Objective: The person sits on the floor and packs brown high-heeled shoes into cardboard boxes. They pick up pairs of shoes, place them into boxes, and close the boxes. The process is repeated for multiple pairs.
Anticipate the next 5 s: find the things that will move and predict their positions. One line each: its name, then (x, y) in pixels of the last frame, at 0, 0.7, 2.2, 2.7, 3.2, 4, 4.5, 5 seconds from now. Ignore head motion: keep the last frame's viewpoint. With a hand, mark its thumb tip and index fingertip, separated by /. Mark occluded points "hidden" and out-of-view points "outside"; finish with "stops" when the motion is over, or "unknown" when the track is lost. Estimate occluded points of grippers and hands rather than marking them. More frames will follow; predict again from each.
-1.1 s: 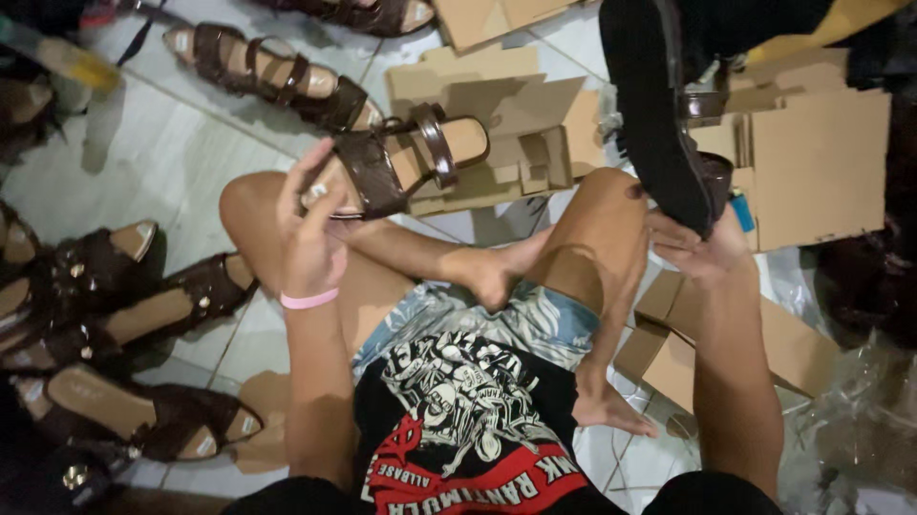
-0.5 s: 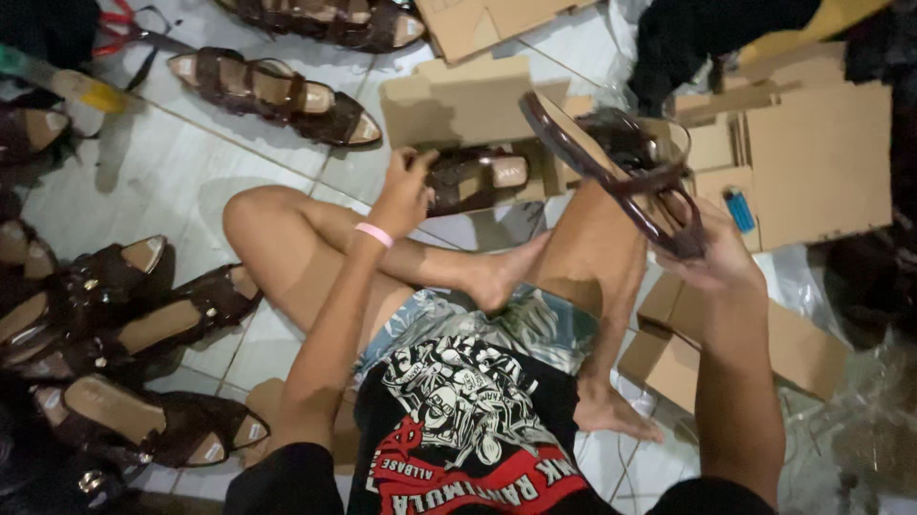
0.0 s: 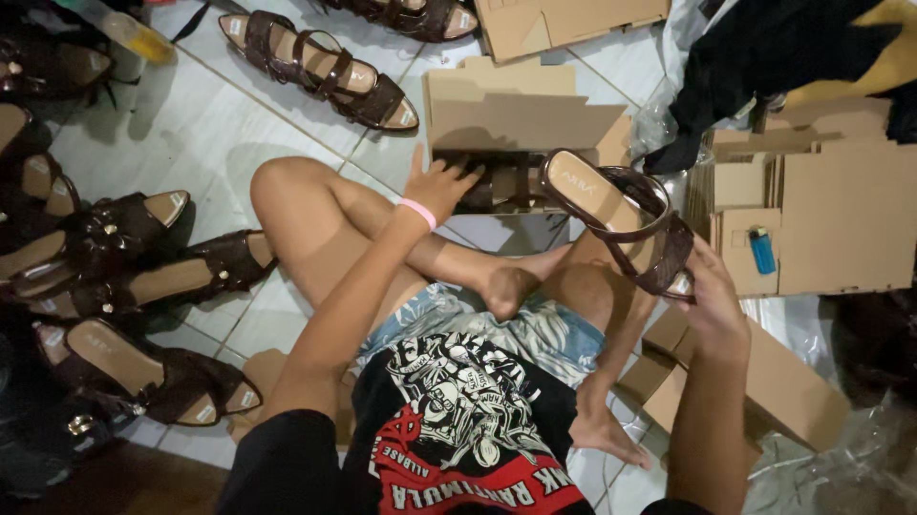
brown strappy heeled shoe: (623, 222) (526, 170) hidden hidden (489, 134) (498, 149) (496, 145) hidden
cardboard shoe box with hinged lid: (519, 169) (516, 160) hidden hidden (454, 117) (502, 131) (499, 123) (507, 142)
right hand: (684, 247)/(669, 231) (586, 192)/(567, 179) unknown

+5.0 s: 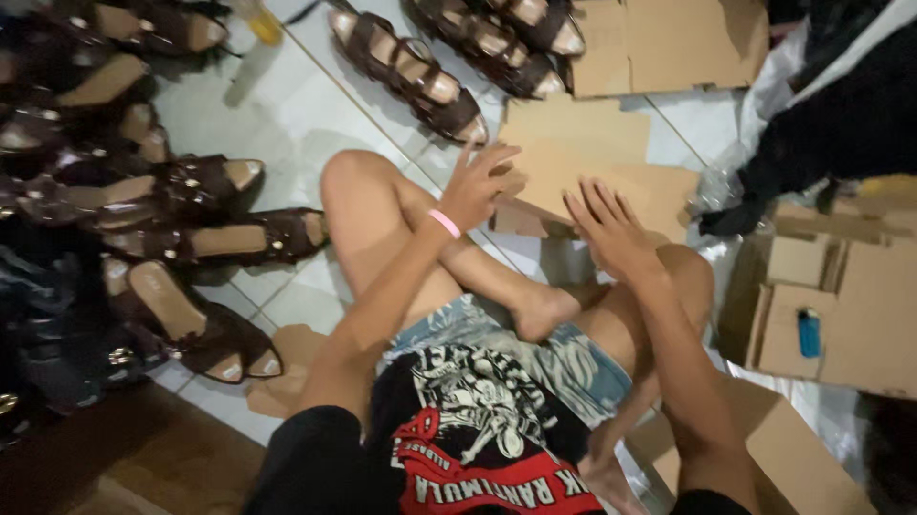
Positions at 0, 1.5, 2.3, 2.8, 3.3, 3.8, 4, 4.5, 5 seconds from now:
cardboard shoe box with hinged lid: (587, 193) (587, 196) (598, 202) (638, 205) (612, 216) (584, 193) (579, 191) (568, 189) (573, 199)
closed cardboard shoe box: (668, 458) (668, 458) outside outside outside hidden hidden hidden hidden
left hand: (511, 194)/(524, 175) (504, 204)/(518, 195) (533, 232)/(560, 235) (514, 309)/(572, 250) (534, 294)/(538, 226) (514, 177)/(528, 148) (516, 191)/(522, 173) (514, 183)/(524, 140) (530, 188)/(536, 164)
right hand: (574, 227)/(565, 189) (557, 224)/(581, 146) outside/(767, 514) (629, 288)/(634, 272) (635, 250)/(635, 226) (557, 197)/(591, 188) (574, 198)/(591, 182) (597, 222)/(600, 200) (600, 213)/(601, 200)

